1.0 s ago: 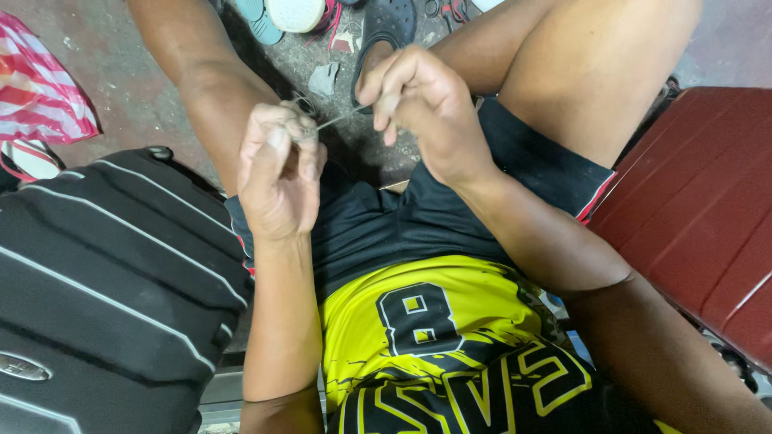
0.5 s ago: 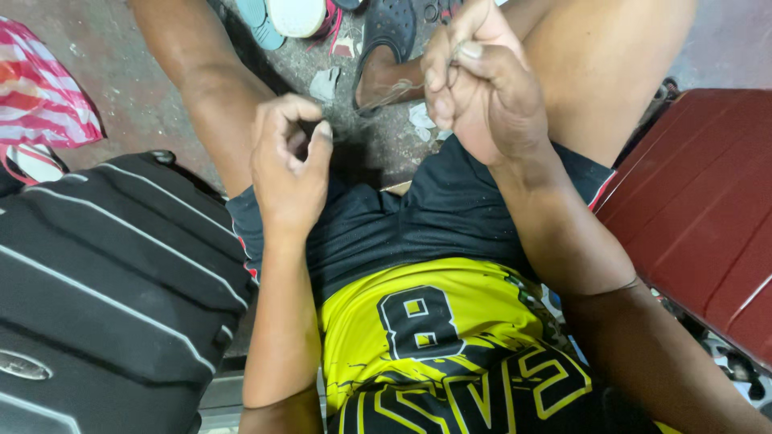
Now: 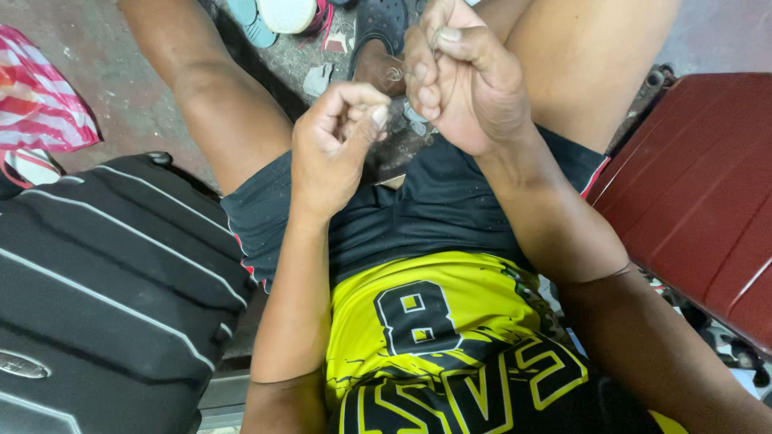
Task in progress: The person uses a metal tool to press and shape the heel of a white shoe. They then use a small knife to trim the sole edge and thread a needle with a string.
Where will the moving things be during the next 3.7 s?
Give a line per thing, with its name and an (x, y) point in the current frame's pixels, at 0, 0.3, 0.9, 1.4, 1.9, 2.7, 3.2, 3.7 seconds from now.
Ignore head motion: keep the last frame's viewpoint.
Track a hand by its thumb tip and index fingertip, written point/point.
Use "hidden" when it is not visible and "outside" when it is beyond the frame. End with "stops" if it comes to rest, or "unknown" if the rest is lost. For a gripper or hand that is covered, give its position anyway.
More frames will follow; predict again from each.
thin tangled string: (397, 77) (408, 89) (382, 86) (376, 73) (374, 91) (380, 86) (396, 95) (416, 108)
left hand: (389, 108)/(387, 91) (400, 99)/(396, 85) (371, 86)/(369, 81) (373, 100)/(357, 64) (365, 90)/(338, 49) (374, 90)/(363, 85) (384, 92)/(376, 96) (411, 117)/(403, 116)
right hand: (447, 31)/(438, 42) (449, 28)/(439, 43) (395, 83)/(400, 84) (404, 65)/(396, 62) (385, 84)/(389, 76) (388, 86)/(396, 74) (409, 92)/(422, 82) (419, 120)/(436, 115)

